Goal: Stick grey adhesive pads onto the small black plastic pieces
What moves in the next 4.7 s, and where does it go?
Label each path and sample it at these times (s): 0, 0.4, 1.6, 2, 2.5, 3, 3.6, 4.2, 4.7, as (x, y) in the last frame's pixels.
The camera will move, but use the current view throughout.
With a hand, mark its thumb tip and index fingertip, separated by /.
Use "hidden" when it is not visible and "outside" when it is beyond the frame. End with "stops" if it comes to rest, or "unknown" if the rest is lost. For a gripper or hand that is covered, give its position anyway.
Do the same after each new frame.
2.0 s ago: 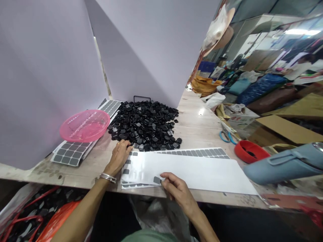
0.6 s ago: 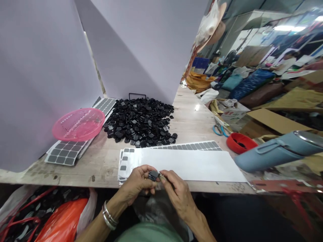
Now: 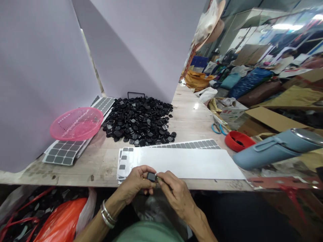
grey adhesive pad: (122, 167) (122, 167) (122, 167) (122, 167) (123, 164) (124, 161) (124, 160) (159, 193) (156, 188)
left hand: (157, 186)/(155, 173) (155, 174)/(154, 174) (131, 150)/(131, 153) stops
right hand: (161, 179)/(155, 178) (159, 180)/(153, 180) (142, 170)/(141, 170) (129, 169)/(127, 168) (130, 167)/(129, 167) (128, 166)/(128, 164) (125, 169)/(126, 169) (163, 189)/(165, 195) (161, 185)/(163, 192)

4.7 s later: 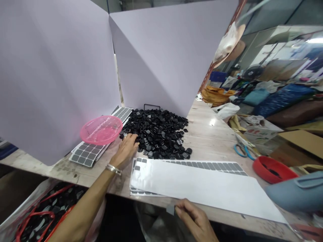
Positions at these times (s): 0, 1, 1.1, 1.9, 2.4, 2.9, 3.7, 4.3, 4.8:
grey adhesive pad: (170, 209) (168, 211) (167, 212) (169, 214) (166, 227) (171, 195) (169, 197) (166, 198) (167, 200)
small black plastic piece: hidden (156, 161) (157, 161) (169, 192) (167, 196) (168, 195) (167, 197) (166, 199) (166, 201)
right hand: (176, 206)/(177, 216) (175, 208)/(176, 217) (174, 208)/(175, 218) (176, 209)/(171, 190) (176, 220)/(167, 201) (183, 202)/(176, 191) (182, 202)/(173, 194) (179, 203)/(171, 198) (179, 204)/(170, 199)

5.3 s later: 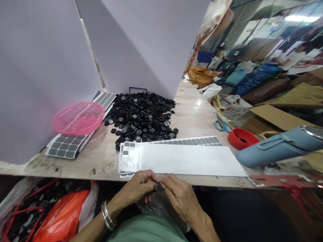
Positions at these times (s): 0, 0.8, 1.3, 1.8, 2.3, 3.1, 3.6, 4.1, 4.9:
grey adhesive pad: (125, 153) (125, 153) (125, 153) (125, 153) (137, 166) (145, 173) (149, 189) (154, 167) (148, 169)
small black plastic piece: hidden (118, 147) (118, 147) (118, 147) (116, 146) (148, 164) (147, 173) (150, 170) (149, 171)
left hand: (155, 185)/(157, 185) (133, 176)/(135, 168) (126, 162)/(127, 153) (126, 162)/(128, 152) (117, 146)/(116, 145) (148, 159)/(150, 160) (151, 181)/(152, 166) (155, 176)/(154, 165) (154, 178)/(154, 167)
right hand: (167, 181)/(161, 181) (142, 155)/(142, 157) (134, 156)/(134, 157) (130, 157)/(130, 159) (147, 165)/(148, 171) (153, 172)/(148, 165) (157, 187)/(147, 175) (163, 170)/(157, 165) (159, 173)/(152, 168)

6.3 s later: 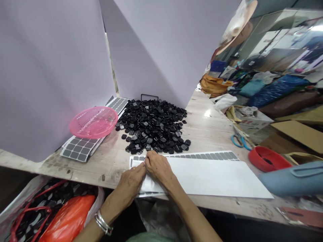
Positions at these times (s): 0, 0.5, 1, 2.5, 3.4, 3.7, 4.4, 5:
grey adhesive pad: (142, 159) (147, 159) (176, 182) hidden (165, 189) (165, 189) hidden hidden
left hand: (141, 175)/(147, 173) (147, 181)/(149, 185) (167, 232)/(168, 231) (169, 199)/(167, 182) (174, 200)/(167, 184) (173, 197)/(167, 185) (138, 175)/(142, 172) (134, 178)/(144, 170)
right hand: (148, 157)/(147, 159) (153, 158)/(157, 164) (182, 182)/(182, 188) (173, 207)/(164, 192) (176, 194)/(168, 188) (174, 193)/(167, 191) (153, 160)/(152, 161) (142, 156)/(141, 158)

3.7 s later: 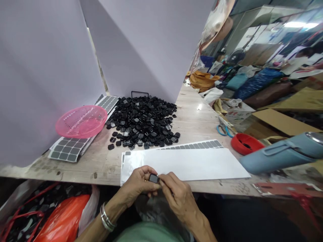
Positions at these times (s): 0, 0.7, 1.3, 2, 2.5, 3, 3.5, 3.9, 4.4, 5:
grey adhesive pad: (128, 153) (128, 153) (128, 153) (151, 162) (157, 174) (150, 191) (152, 184) (156, 178) (156, 171) (157, 170)
small black plastic piece: (111, 147) (111, 147) (111, 147) (111, 147) (124, 158) (143, 175) (153, 172) (150, 171) (154, 172) (154, 171)
left hand: (161, 184)/(156, 175) (130, 170)/(134, 166) (127, 173)/(136, 164) (153, 220)/(158, 208) (115, 147)/(115, 148) (143, 167)/(146, 172) (154, 165)/(156, 171) (154, 174)/(154, 165) (160, 177)/(154, 167) (160, 177)/(154, 167)
right hand: (163, 181)/(157, 180) (144, 154)/(143, 155) (133, 151)/(133, 153) (155, 161)/(157, 166) (163, 173)/(162, 177) (156, 187)/(150, 178) (157, 181)/(153, 176) (162, 176)/(156, 172) (166, 175)/(160, 170) (166, 175)/(159, 170)

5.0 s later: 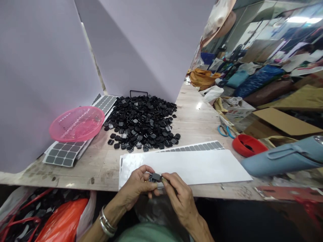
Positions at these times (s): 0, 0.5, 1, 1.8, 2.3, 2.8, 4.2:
white backing sheet: (183, 168) (183, 168) (183, 168) (180, 170) (181, 169) (175, 170) (155, 174)
small black plastic piece: (153, 177) (154, 180) (156, 188) hidden hidden hidden hidden
left hand: (159, 185)/(153, 173) (161, 187)/(155, 174) (158, 184)/(155, 183) (149, 185)/(151, 174) (141, 183)/(146, 182) (134, 177)/(137, 177) (203, 178)/(209, 174)
right hand: (165, 181)/(159, 176) (164, 184)/(156, 180) (162, 192)/(155, 191) (239, 169)/(240, 171) (237, 169)/(237, 167) (232, 175)/(235, 178) (230, 181)/(223, 177)

